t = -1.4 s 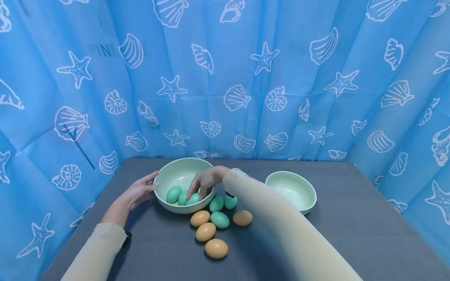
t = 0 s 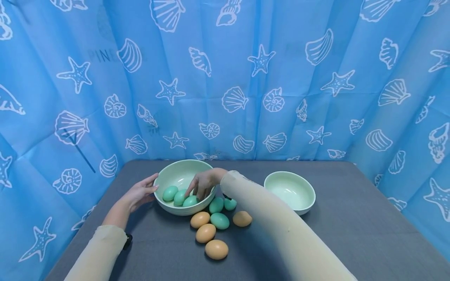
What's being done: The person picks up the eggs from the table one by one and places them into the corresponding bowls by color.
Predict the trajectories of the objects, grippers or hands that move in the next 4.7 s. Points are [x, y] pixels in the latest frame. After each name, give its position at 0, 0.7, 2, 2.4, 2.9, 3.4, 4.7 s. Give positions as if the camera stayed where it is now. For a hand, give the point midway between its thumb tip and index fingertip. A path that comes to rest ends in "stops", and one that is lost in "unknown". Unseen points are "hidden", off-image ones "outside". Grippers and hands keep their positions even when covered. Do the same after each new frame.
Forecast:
green egg: [230, 204] [230, 204] [230, 204] [230, 204] [230, 201] [230, 202] [233, 192]
right hand: [196, 198] [207, 179] [232, 194] [232, 201] [231, 207] [230, 206] [232, 193]

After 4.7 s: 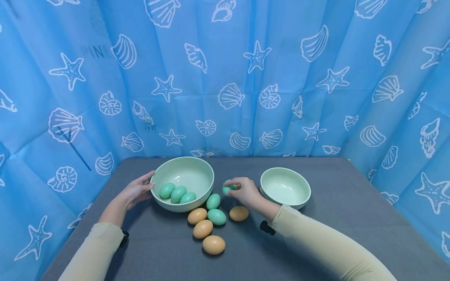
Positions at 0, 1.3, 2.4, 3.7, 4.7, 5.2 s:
green egg: [229, 188] [210, 179] [191, 182] [190, 186] stops
right hand: [229, 190] [210, 178] [192, 182] [190, 187] [194, 177] [206, 175]

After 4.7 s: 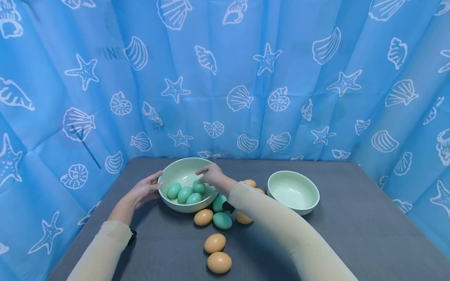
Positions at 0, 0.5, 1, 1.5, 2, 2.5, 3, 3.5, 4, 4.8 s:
green egg: [222, 220] [222, 220] [222, 220] [222, 220] [222, 220] [222, 221] [222, 221] [224, 211] [219, 196] [204, 177]
right hand: [201, 178] [213, 177] [218, 193] [226, 212] [227, 219] [225, 222] [226, 222] [227, 211] [224, 196] [209, 176]

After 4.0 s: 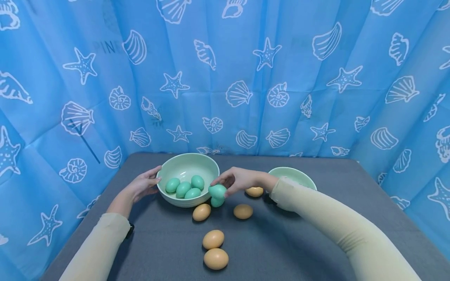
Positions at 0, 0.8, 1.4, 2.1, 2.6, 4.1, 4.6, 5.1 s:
green egg: [217, 191] [203, 173] [196, 168] [191, 168] [190, 171] [185, 177] stops
right hand: [222, 192] [207, 172] [199, 167] [194, 166] [192, 169] [200, 166] [215, 164] [223, 184]

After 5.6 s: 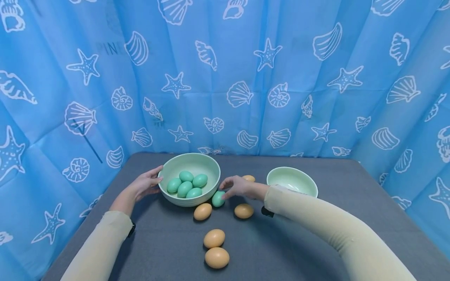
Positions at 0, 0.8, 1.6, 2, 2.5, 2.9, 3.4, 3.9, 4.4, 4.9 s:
green egg: [219, 198] [221, 198] [227, 188] [226, 181] [217, 173] [207, 175] [204, 183] [204, 187] stops
right hand: [225, 195] [224, 197] [230, 185] [230, 178] [221, 170] [211, 173] [206, 180] [206, 185] [205, 187] [206, 182]

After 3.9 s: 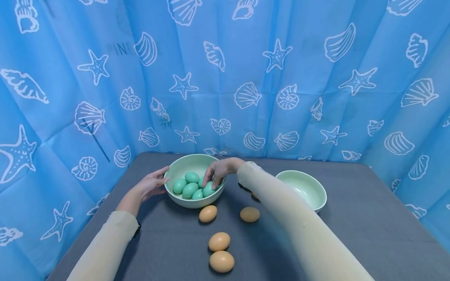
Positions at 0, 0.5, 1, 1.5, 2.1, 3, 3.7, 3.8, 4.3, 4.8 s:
left hand: [173, 172] [173, 173] [174, 172] [171, 173] [164, 169] [207, 203] [227, 234] [228, 240] [231, 263] [230, 266]
right hand: [212, 187] [211, 189] [212, 183] [221, 172] [270, 160] [324, 187] stops

